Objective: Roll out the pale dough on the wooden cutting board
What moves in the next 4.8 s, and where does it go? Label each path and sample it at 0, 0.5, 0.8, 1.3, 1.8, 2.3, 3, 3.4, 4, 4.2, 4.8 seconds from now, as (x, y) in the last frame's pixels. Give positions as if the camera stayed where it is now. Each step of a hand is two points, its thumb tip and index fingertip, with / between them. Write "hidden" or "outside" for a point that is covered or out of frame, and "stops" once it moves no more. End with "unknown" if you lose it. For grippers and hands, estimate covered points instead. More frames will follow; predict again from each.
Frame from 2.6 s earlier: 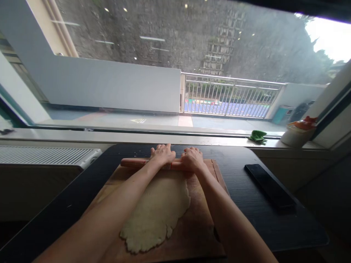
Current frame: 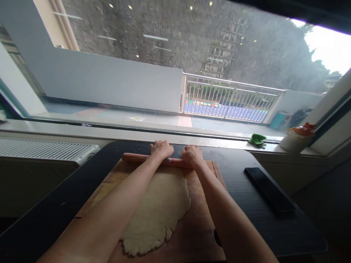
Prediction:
wooden rolling pin: (161, 161) (160, 166) (156, 164) (158, 163) (153, 174) (154, 166) (153, 172) (155, 165) (155, 167) (152, 171) (154, 165)
left hand: (171, 146)/(168, 146) (160, 156)/(157, 156) (154, 151)/(151, 152) (153, 150)/(150, 150) (136, 169)/(140, 161) (133, 156)/(134, 151) (136, 164)/(135, 161) (138, 152)/(134, 151) (138, 156)/(134, 155) (135, 161)/(132, 160) (142, 154)/(137, 152)
right hand: (186, 150)/(186, 151) (183, 160)/(184, 163) (177, 153)/(175, 151) (175, 152)/(175, 150) (171, 162)/(171, 163) (161, 151)/(164, 149) (164, 159)/(168, 161) (163, 152)/(166, 151) (164, 153)/(167, 152) (165, 160)/(168, 161) (166, 155)/(170, 156)

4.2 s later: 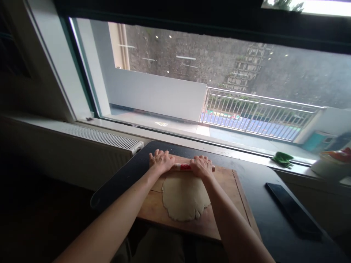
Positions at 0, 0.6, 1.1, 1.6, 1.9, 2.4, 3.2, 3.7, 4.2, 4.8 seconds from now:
wooden rolling pin: (183, 167) (183, 164) (183, 164) (181, 175) (185, 172) (184, 175) (179, 176) (177, 182) (177, 185) (173, 190)
left hand: (173, 157)/(169, 157) (175, 153)/(171, 151) (175, 153)/(171, 151) (172, 162)/(171, 159) (185, 161)/(181, 159) (186, 160)/(182, 158) (184, 164)/(182, 161) (181, 174)/(180, 167) (184, 176)/(184, 169) (185, 182)/(184, 178)
right hand: (194, 160)/(195, 162) (194, 157)/(196, 159) (194, 156)/(196, 158) (194, 174)/(194, 176) (193, 176)/(194, 175) (195, 189)/(193, 175) (197, 168)/(197, 165) (199, 180)/(196, 183) (203, 177)/(198, 180) (202, 180)/(199, 171)

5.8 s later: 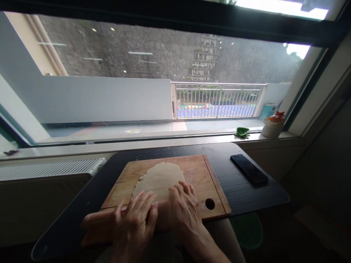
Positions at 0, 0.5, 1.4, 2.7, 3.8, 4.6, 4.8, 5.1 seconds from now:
wooden rolling pin: (141, 212) (142, 205) (174, 189) (166, 207) (163, 205) (165, 186) (166, 186) (166, 193)
left hand: (155, 209)/(157, 196) (157, 190)/(159, 183) (175, 170)/(175, 166) (166, 194)/(164, 180) (167, 194)/(169, 182) (172, 166)/(170, 163) (171, 165)/(170, 162) (167, 171)/(167, 168)
right hand: (172, 200)/(169, 195) (171, 187)/(171, 190) (198, 187)/(198, 196) (199, 206)/(196, 213) (192, 199)/(190, 206) (186, 178)/(187, 186) (185, 183)/(186, 190) (185, 191)/(185, 198)

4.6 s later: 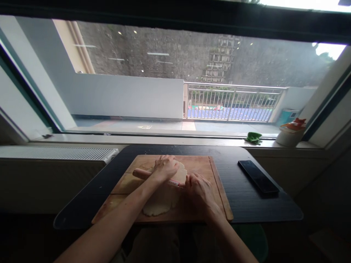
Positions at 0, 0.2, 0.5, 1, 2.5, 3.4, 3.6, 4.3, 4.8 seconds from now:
wooden rolling pin: (169, 182) (170, 182) (169, 188) (156, 179) (143, 189) (141, 191) (141, 189) (142, 192) (141, 193)
left hand: (177, 163)/(175, 160) (177, 162)/(175, 160) (172, 167)/(172, 165) (163, 177)/(162, 171) (138, 192)/(144, 184) (143, 195)/(144, 187) (143, 192)/(144, 186) (144, 193)/(143, 194) (143, 196)/(144, 192)
right hand: (189, 177)/(189, 184) (188, 182)/(188, 188) (187, 189)/(187, 196) (173, 158)/(171, 159) (158, 162)/(154, 159) (154, 165)/(154, 156) (153, 163)/(154, 155) (155, 166)/(156, 159) (157, 168)/(157, 162)

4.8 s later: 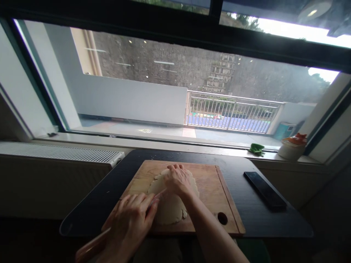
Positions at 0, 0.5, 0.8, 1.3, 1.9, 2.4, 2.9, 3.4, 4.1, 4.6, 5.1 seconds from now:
wooden rolling pin: (153, 200) (153, 199) (149, 197) (161, 206) (185, 187) (197, 189) (194, 195) (192, 192) stops
black smartphone: (264, 189) (264, 189) (264, 189) (264, 189) (264, 189) (264, 189) (264, 189) (264, 189) (264, 189) (261, 189) (251, 193)
left hand: (157, 203)/(156, 199) (157, 201)/(154, 202) (156, 197)/(151, 201) (167, 209)/(176, 197) (189, 162)/(186, 165) (190, 160)/(187, 166) (183, 174)/(181, 172) (188, 169)/(184, 166) stops
right hand: (168, 175)/(167, 168) (166, 172)/(166, 167) (161, 167)/(162, 164) (193, 198)/(188, 202) (212, 193)/(210, 202) (222, 190)/(219, 196) (222, 196)/(218, 199) (250, 187)/(247, 180) (235, 189)/(232, 185) (252, 183)/(260, 177) (244, 189)/(251, 179)

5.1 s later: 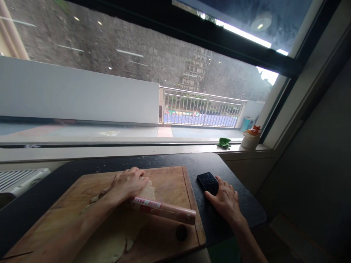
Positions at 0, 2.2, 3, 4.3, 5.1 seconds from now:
wooden rolling pin: (152, 207) hidden (146, 205) (149, 203) (147, 200)
right hand: (209, 190)/(216, 177) (229, 202)/(219, 197) (236, 203)/(231, 193) (165, 189)/(169, 177) (162, 185)/(166, 179)

